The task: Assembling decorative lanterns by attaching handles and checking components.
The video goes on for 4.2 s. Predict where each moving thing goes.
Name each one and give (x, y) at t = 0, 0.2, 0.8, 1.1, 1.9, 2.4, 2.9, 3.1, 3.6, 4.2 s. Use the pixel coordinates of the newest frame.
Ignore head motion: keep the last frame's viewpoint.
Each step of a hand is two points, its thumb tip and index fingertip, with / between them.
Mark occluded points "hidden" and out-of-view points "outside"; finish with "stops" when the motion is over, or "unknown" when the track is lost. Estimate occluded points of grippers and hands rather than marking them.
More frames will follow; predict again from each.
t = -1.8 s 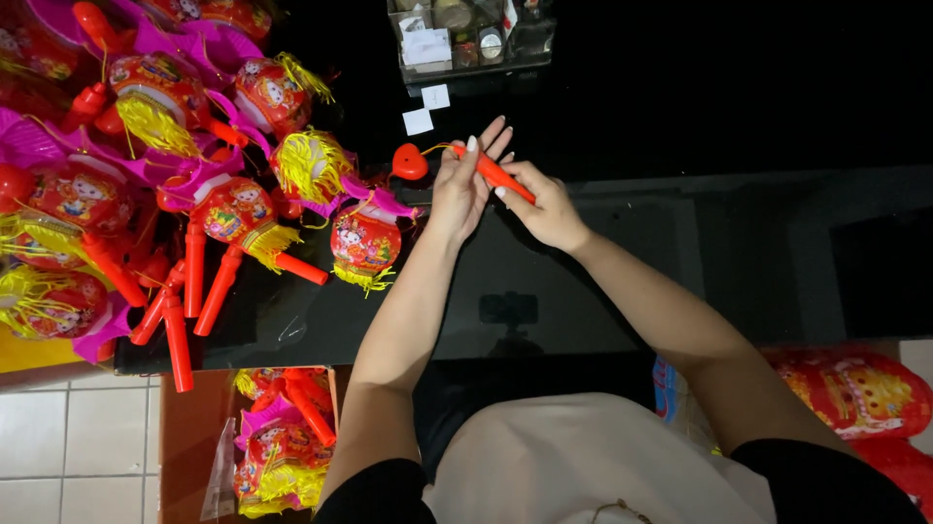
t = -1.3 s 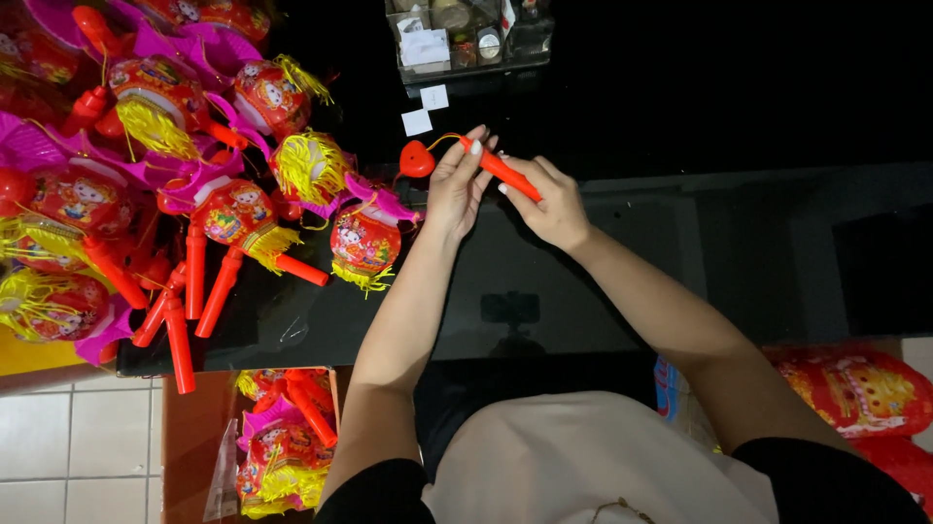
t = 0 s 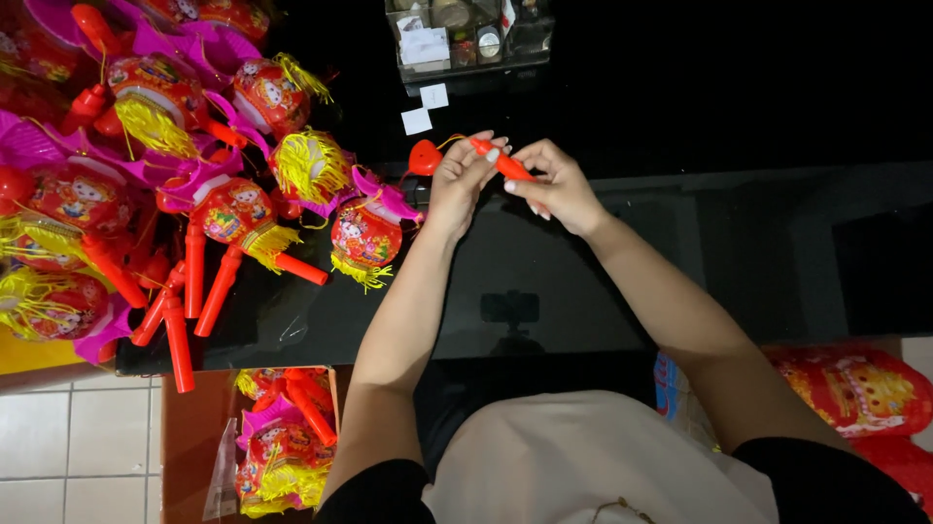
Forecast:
red plastic lantern handle: (512, 170) (514, 174) (521, 184) (517, 179) (529, 183) (519, 184) (522, 189) stops
left hand: (496, 156)/(492, 133) (499, 158)/(493, 134) (503, 164)/(495, 152) (500, 161)/(493, 146) (503, 166)/(501, 144) (503, 165)/(495, 145) (498, 164)/(493, 142) (501, 163)/(496, 142) (502, 162)/(504, 133) (507, 164)/(503, 141)
right hand: (511, 182)/(513, 159) (516, 172)/(508, 169) (514, 166)/(507, 185) (512, 190)/(519, 170) (527, 161)/(519, 196) (512, 191)/(512, 178) (518, 173)/(508, 192) (521, 165)/(512, 192) (512, 178)/(500, 185) (512, 174)/(508, 192)

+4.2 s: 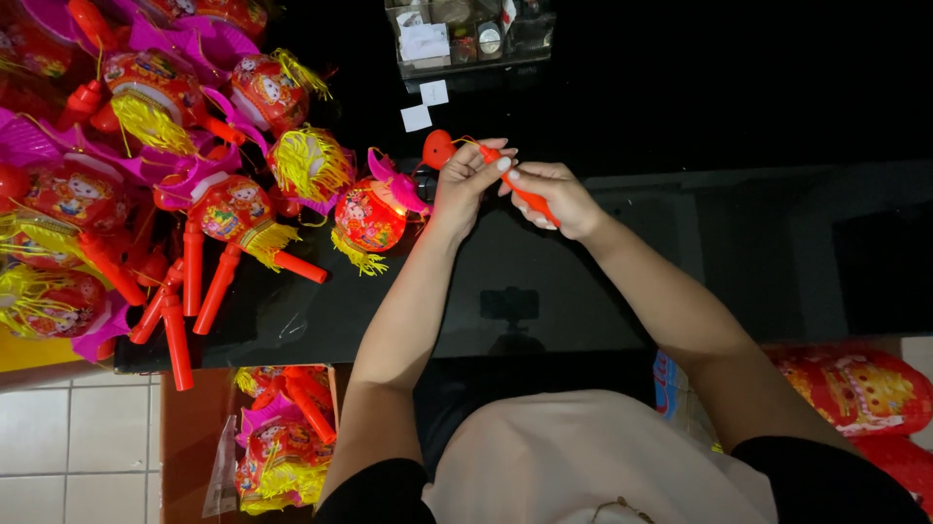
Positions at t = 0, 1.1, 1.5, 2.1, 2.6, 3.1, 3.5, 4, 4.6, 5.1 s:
red lantern with pink top and yellow tassel: (370, 217) (370, 217) (413, 204) (455, 229) (497, 250) (506, 257) (512, 299) (523, 272) (513, 243) (530, 202)
red plastic lantern handle: (525, 191) (546, 174) (549, 174) (568, 210) (546, 237) (560, 230) (591, 264) (587, 258) (587, 239) (576, 216)
left hand: (506, 161)/(502, 139) (536, 205)/(522, 170) (452, 225)/(393, 140) (444, 215)/(455, 193) (482, 255)/(501, 223) (519, 282)/(482, 214) (498, 305)/(493, 326) (530, 296)/(537, 229) (474, 236)/(522, 232) (498, 197)/(513, 188)
right hand: (512, 172)/(508, 190) (535, 162)/(525, 174) (538, 167)/(522, 163) (576, 195)/(552, 188) (551, 224)/(535, 215) (551, 230)/(554, 215) (581, 284)/(584, 294) (587, 264)/(578, 240) (588, 222)/(566, 214) (572, 186)/(555, 176)

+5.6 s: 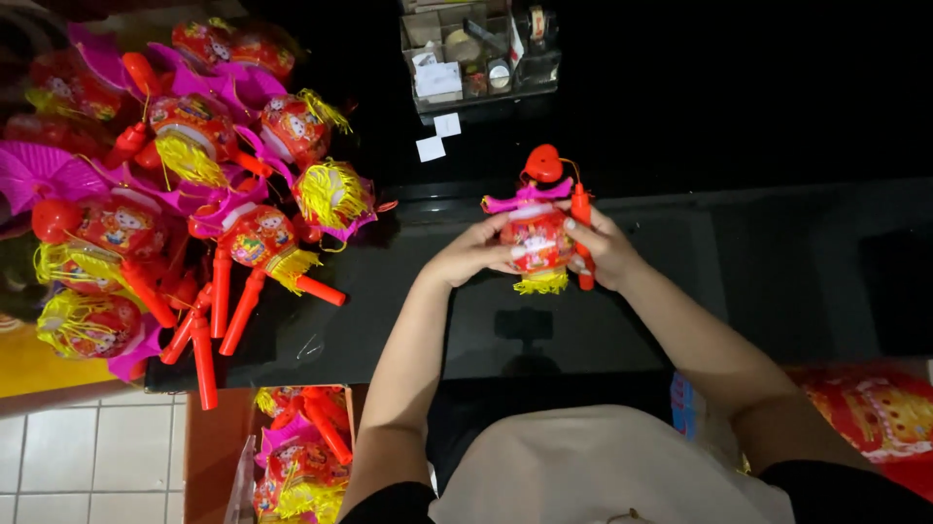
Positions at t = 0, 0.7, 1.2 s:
red lantern with pink top and yellow tassel: (536, 240) (537, 230) (475, 221)
left hand: (520, 248)/(529, 214) (516, 238)/(521, 203) (478, 230)/(467, 192)

